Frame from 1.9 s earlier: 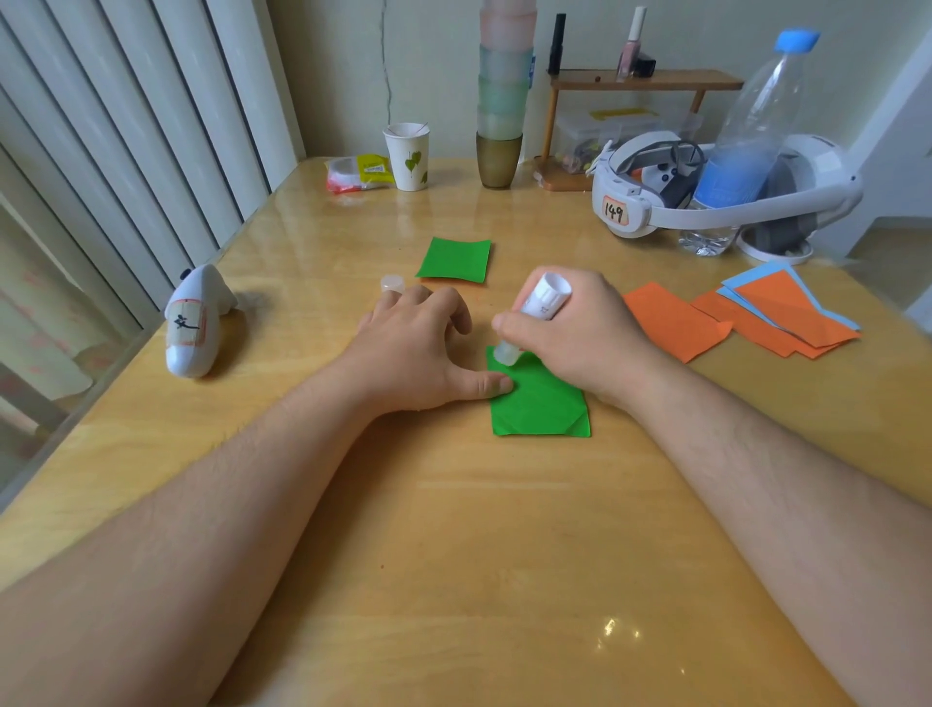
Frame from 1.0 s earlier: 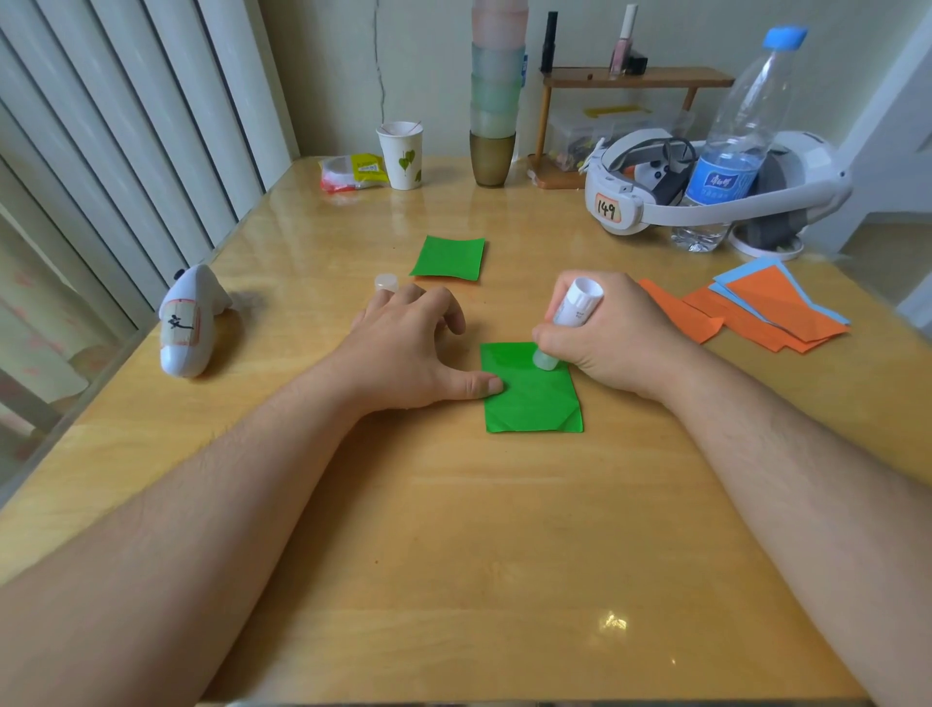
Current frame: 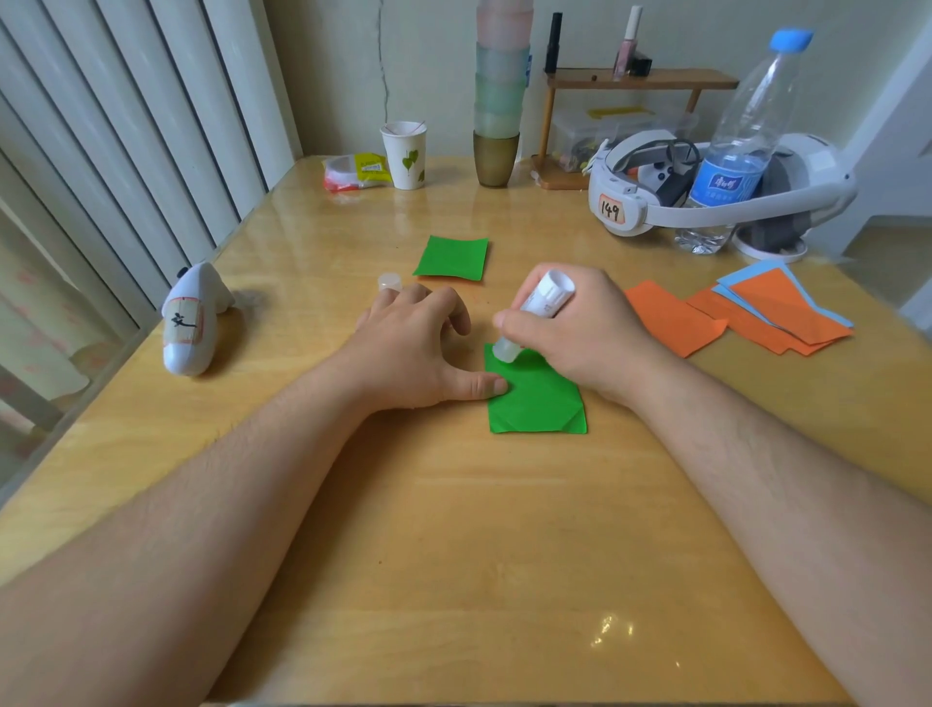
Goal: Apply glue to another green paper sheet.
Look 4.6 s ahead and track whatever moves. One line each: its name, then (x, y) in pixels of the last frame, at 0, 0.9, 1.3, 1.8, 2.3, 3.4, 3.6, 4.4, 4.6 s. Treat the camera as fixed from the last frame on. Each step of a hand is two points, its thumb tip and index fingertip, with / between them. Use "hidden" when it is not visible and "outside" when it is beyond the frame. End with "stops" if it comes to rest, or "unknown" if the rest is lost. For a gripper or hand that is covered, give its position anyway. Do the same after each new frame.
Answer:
white glue stick: (532, 315) (578, 326) (596, 280) (565, 306) (529, 332) (594, 315) (591, 317) (588, 334) (603, 280)
right hand: (497, 318)/(522, 322) (550, 340)/(567, 335) (557, 279)/(577, 281) (523, 285)/(536, 301) (492, 331)/(505, 334) (562, 317)/(566, 320) (560, 319)/(568, 322) (553, 331)/(569, 340) (574, 262)/(586, 280)

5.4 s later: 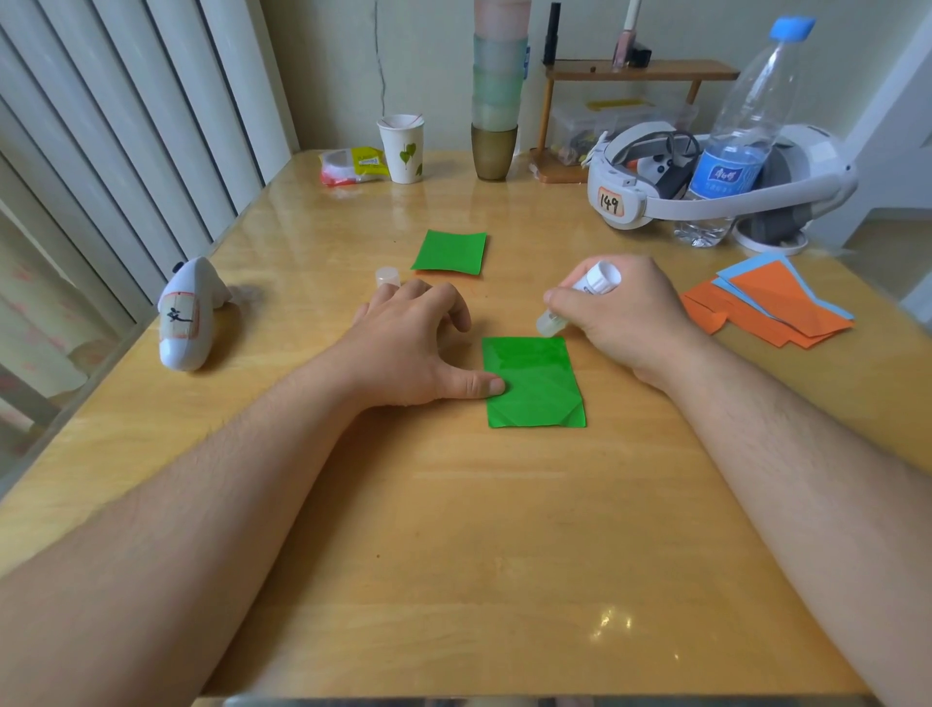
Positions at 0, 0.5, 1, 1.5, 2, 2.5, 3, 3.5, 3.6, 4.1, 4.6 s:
white glue stick: (578, 297) (586, 287) (539, 331) (574, 330) (540, 317) (558, 328) (600, 316) (532, 336) (541, 336) (589, 334) (558, 324)
left hand: (503, 384)/(465, 332) (504, 386)/(468, 331) (502, 394)/(470, 331) (500, 395)/(469, 332) (501, 397)/(469, 329) (502, 394)/(471, 331) (502, 395)/(471, 332) (501, 395)/(472, 331) (502, 395)/(472, 332) (500, 396)/(471, 332) (515, 398)/(480, 282)
right hand: (546, 293)/(559, 304) (551, 277)/(570, 288) (508, 344)/(518, 341) (553, 348)/(556, 347) (501, 304)/(513, 317) (524, 325)/(542, 334) (570, 307)/(586, 320) (494, 333)/(516, 344) (504, 335)/(524, 343) (557, 336)/(580, 346) (524, 314)/(540, 332)

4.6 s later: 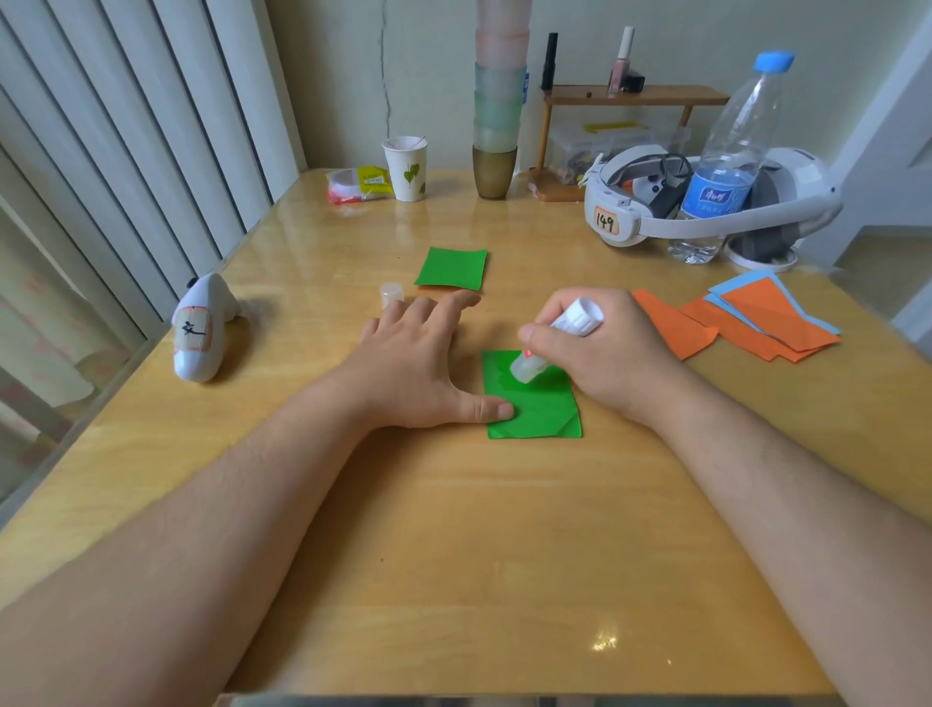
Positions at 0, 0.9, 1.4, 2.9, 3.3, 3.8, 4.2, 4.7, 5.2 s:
white glue stick: (555, 338) (588, 349) (550, 341) (554, 338) (523, 357) (577, 352) (597, 334) (521, 361) (573, 360)
left hand: (513, 409)/(480, 298) (502, 417)/(488, 345) (503, 418)/(489, 347) (502, 423)/(489, 348) stops
right hand: (522, 329)/(538, 346) (553, 353)/(575, 361) (518, 338)/(529, 341) (522, 326)/(531, 341) (485, 355)/(511, 366) (543, 355)/(565, 363) (565, 326)/(589, 345) (488, 364)/(511, 371) (542, 370)/(560, 375)

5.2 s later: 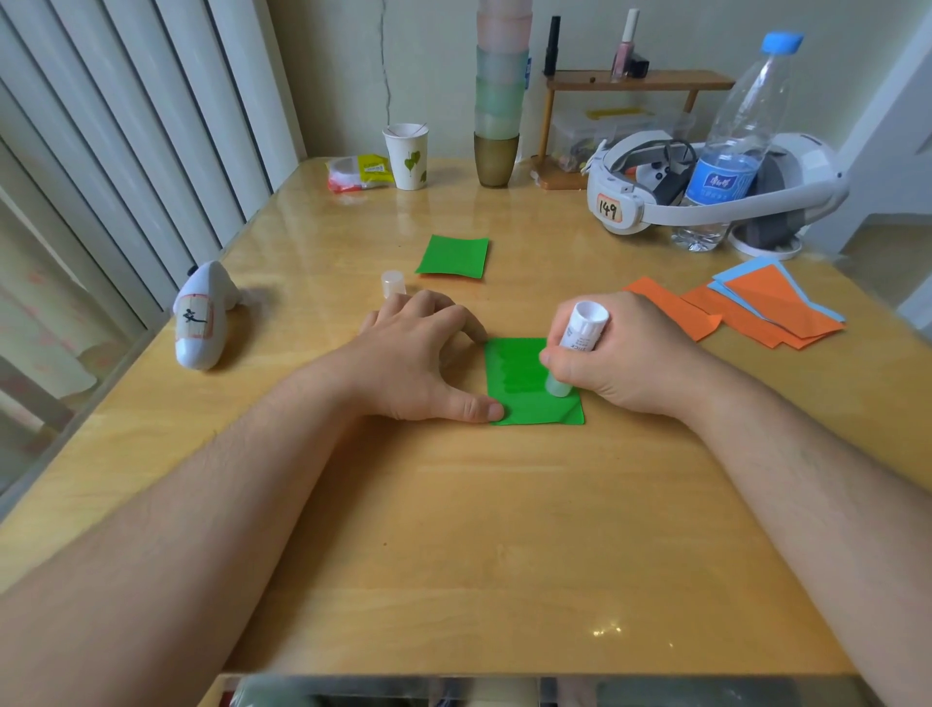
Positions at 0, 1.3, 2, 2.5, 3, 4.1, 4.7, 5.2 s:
white glue stick: (575, 347) (584, 353) (520, 356) (571, 359) (597, 334) (593, 345) (524, 366) (588, 361)
left hand: (503, 412)/(487, 341) (505, 415)/(487, 341) (504, 417)/(485, 345) (504, 416)/(488, 343) (506, 416)/(488, 341) (498, 415)/(490, 340) (459, 367)/(489, 345) (500, 396)/(489, 343)
right hand: (544, 357)/(562, 362) (557, 368)/(560, 369) (488, 360)/(502, 366) (543, 373)/(546, 373) (569, 343)/(583, 351) (567, 353)/(583, 359) (494, 380)/(505, 380) (566, 377)/(571, 378)

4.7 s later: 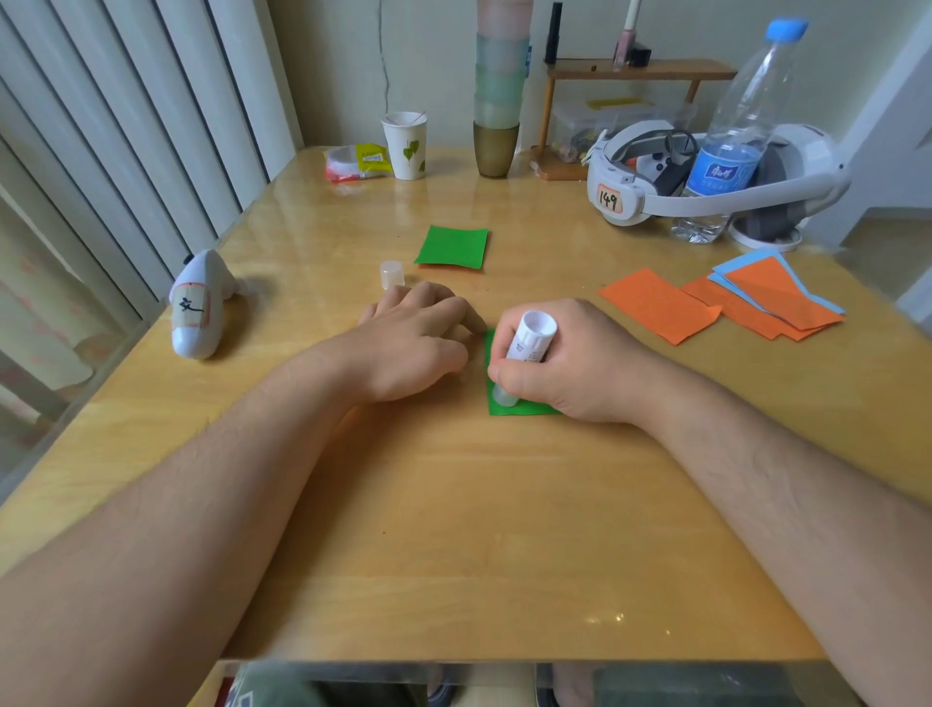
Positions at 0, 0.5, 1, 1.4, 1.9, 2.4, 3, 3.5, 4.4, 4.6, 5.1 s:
white glue stick: (523, 356) (587, 351) (544, 350) (539, 361) (583, 357) (542, 354) (561, 364) (606, 350) (590, 353) (589, 364) (582, 356)
left hand: (458, 357)/(488, 335) (499, 386)/(488, 333) (478, 368)/(489, 332) (482, 369)/(486, 335) (493, 386)/(487, 332) (485, 373)/(486, 336) (494, 396)/(488, 334) stops
right hand: (493, 370)/(504, 370) (565, 367)/(570, 368) (517, 359)/(521, 365) (515, 380)/(520, 382) (566, 374)/(561, 378) (516, 369)/(513, 371) (542, 387)/(540, 384) (591, 366)/(589, 368) (572, 374)/(569, 371) (572, 388)/(564, 384) (565, 374)/(568, 373)

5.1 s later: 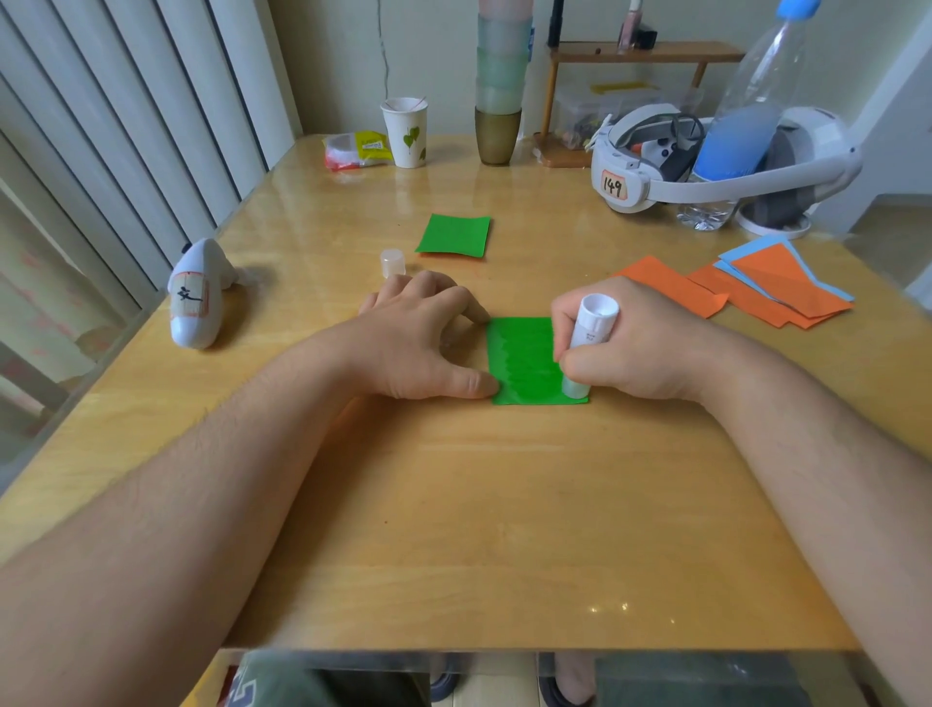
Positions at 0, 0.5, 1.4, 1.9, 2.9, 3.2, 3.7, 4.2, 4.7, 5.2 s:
white glue stick: (587, 344) (558, 322) (505, 298) (528, 256) (503, 291) (501, 319) (516, 292) (511, 346) (522, 329) (534, 325)
left hand: (496, 386)/(490, 323) (496, 384)/(490, 323) (496, 389)/(465, 316) (495, 384)/(466, 319) (493, 372)/(465, 309) (475, 378)/(468, 312) (471, 364)/(466, 316) (467, 356)/(465, 315) stops
right hand: (569, 363)/(572, 362) (533, 330)/(547, 333) (473, 310)/(502, 306) (498, 244)/(523, 262) (472, 292)/(510, 300) (470, 326)/(504, 327) (486, 288)/(518, 300) (473, 356)/(508, 355) (491, 338)/(515, 337) (503, 333)/(521, 332)

